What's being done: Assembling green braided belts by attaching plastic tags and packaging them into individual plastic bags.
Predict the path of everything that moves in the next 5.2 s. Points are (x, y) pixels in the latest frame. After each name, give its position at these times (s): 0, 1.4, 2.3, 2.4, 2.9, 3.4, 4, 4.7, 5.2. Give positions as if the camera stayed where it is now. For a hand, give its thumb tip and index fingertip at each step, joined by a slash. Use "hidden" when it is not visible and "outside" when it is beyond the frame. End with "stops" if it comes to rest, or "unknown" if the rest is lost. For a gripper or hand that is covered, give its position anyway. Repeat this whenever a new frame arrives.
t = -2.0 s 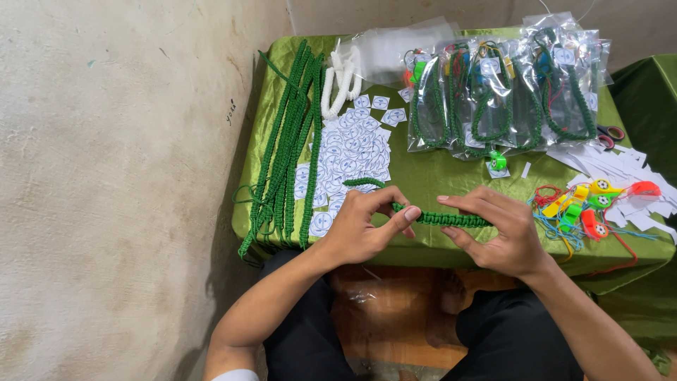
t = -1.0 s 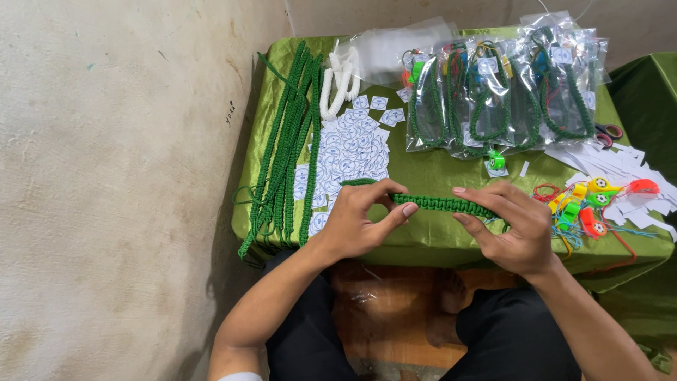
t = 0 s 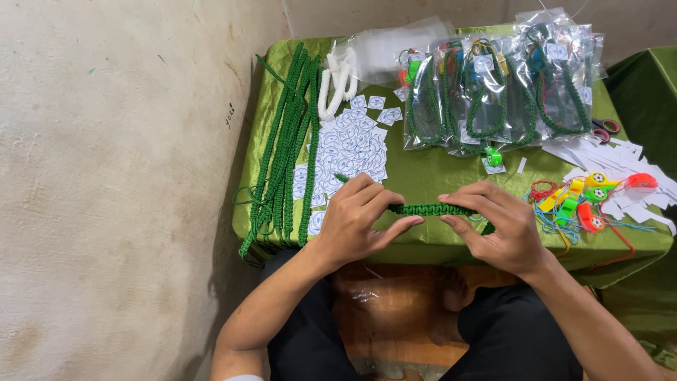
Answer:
left hand: (417, 215)/(400, 203) (407, 208)/(401, 197) (414, 214)/(410, 201) (414, 213)/(410, 202) (417, 217)/(415, 204) (408, 208)/(405, 197) (404, 211)/(409, 200) (408, 216)/(409, 204) (407, 216)/(407, 202)
right hand: (446, 211)/(445, 200) (459, 204)/(458, 195) (447, 213)/(444, 203) (447, 214)/(443, 203) (439, 218)/(432, 206) (449, 208)/(446, 194) (447, 211)/(437, 202) (436, 219)/(427, 204) (438, 218)/(432, 204)

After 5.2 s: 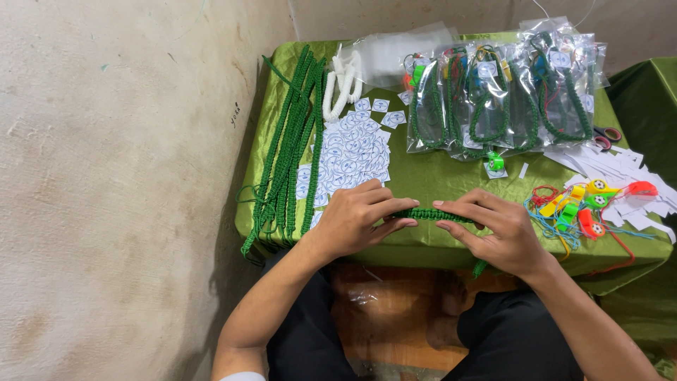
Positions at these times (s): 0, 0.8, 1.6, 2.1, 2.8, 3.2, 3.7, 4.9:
green braided belt: (432, 214) (438, 208) (436, 215) (426, 224) (360, 221) (364, 224) (366, 225) (385, 233)
green whistle with blue string: (597, 200) (597, 200) (597, 200) (597, 200) (597, 200) (597, 200) (597, 205) (442, 166)
left hand: (412, 217)/(412, 203) (406, 211)/(403, 199) (412, 217)/(409, 203) (401, 187)/(402, 180) (363, 169)/(375, 171) (370, 172)/(383, 173) (376, 172)/(388, 176) (413, 194)/(419, 169)
right hand: (443, 220)/(437, 206) (455, 213)/(452, 198) (444, 221)/(437, 206) (421, 231)/(421, 209) (489, 224)/(494, 206) (491, 220)/(491, 208) (478, 200)/(480, 195) (545, 93)/(567, 78)

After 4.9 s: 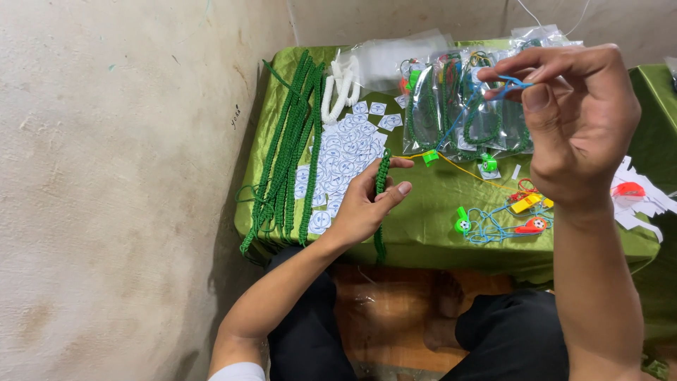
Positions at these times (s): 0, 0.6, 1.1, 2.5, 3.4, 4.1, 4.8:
green braided belt: (379, 228) (412, 208) (399, 192) (373, 189) (369, 188) (386, 179) (357, 254)
green whistle with blue string: (431, 158) (460, 217) (417, 180) (399, 200) (395, 193) (449, 250) (352, 260)
left hand: (406, 189)/(412, 166) (433, 220)/(437, 219) (430, 203)/(426, 163) (401, 192)/(400, 193) (397, 186)/(397, 186) (385, 182)/(395, 190) (379, 178)/(397, 198)
right hand: (525, 89)/(546, 75) (549, 100)/(574, 64) (538, 115)/(556, 88) (607, 51)/(624, 43) (667, 91)/(668, 76) (438, 153)/(429, 134) (395, 174)/(390, 160)

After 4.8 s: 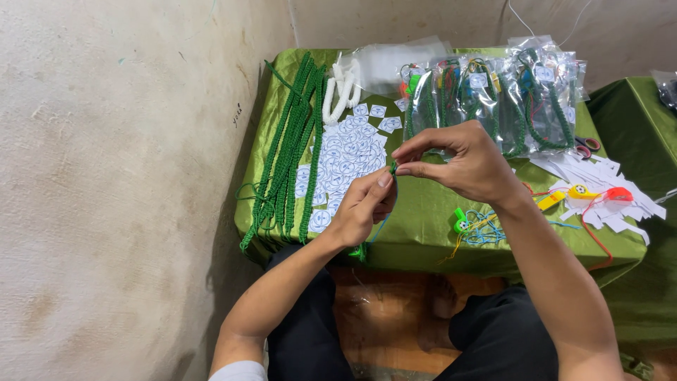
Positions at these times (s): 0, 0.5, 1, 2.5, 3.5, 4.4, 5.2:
green braided belt: (362, 250) (360, 245) (356, 254) (341, 257) (400, 200) (399, 205) (385, 196)
green whistle with blue string: (360, 253) (385, 255) (381, 253) (369, 251) (373, 253) stops
left hand: (384, 176)/(402, 195) (390, 179)/(384, 203) (394, 174)/(391, 169) (373, 179)/(379, 172) (398, 186)/(398, 180) (395, 194)/(394, 191) (402, 192)/(402, 188)
right hand: (402, 172)/(397, 158) (396, 169)/(391, 166) (399, 176)/(399, 168) (391, 188)/(387, 180) (410, 200)/(408, 193) (412, 201)/(405, 196) (411, 198)/(422, 197)

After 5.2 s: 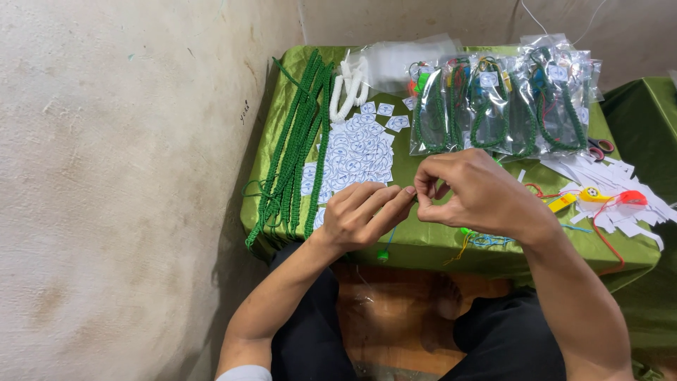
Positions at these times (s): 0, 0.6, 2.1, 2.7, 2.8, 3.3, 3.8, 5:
green braided belt: (392, 197) (382, 190) (353, 243) (383, 194) (384, 195) (387, 203) (349, 249) (366, 250)
green whistle with blue string: (383, 255) (398, 234) (396, 163) (426, 179) (427, 182) (419, 188) (420, 208) (400, 159)
left hand: (409, 193)/(409, 189) (395, 192)/(404, 171) (387, 165)/(390, 141) (409, 188)/(419, 168) (408, 189)/(418, 169) (412, 205)/(409, 175) (401, 200)/(410, 179) (393, 186)/(408, 167)
right hand: (418, 199)/(429, 198) (511, 91)/(526, 91) (381, 194)/(387, 202) (442, 179)/(435, 179) (444, 178)/(435, 177) (425, 179)/(418, 179) (426, 190)/(423, 195) (457, 199)/(455, 198)

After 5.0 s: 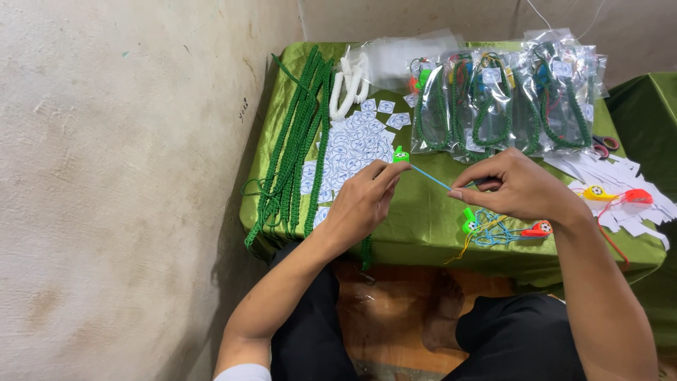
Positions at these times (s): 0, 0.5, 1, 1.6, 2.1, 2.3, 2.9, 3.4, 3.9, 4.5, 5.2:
green braided belt: (366, 249) (367, 248) (376, 238) (366, 239) (359, 254) (362, 251) (366, 243) (351, 256) (366, 251) (366, 243) (368, 243)
green whistle with blue string: (401, 157) (419, 207) (421, 179) (406, 176) (414, 176) (427, 201) (403, 162) (430, 206) (422, 209) stops
left hand: (393, 184)/(408, 164) (414, 203)/(421, 196) (409, 195)/(416, 171) (396, 172)/(402, 172) (408, 197)/(417, 186) (413, 210)/(423, 208) (383, 163)/(397, 152) (414, 207)/(421, 212) (410, 202)/(413, 217) (403, 198)/(405, 219) (404, 198)/(399, 222)
right hand: (458, 198)/(456, 196) (464, 161)/(459, 153) (474, 205)/(465, 201) (480, 184)/(477, 180) (481, 184)/(478, 178) (474, 155)/(472, 148) (410, 187)/(399, 185) (431, 196)/(415, 189) (437, 196)/(429, 189) (419, 199)/(412, 189) (422, 199)/(410, 194)

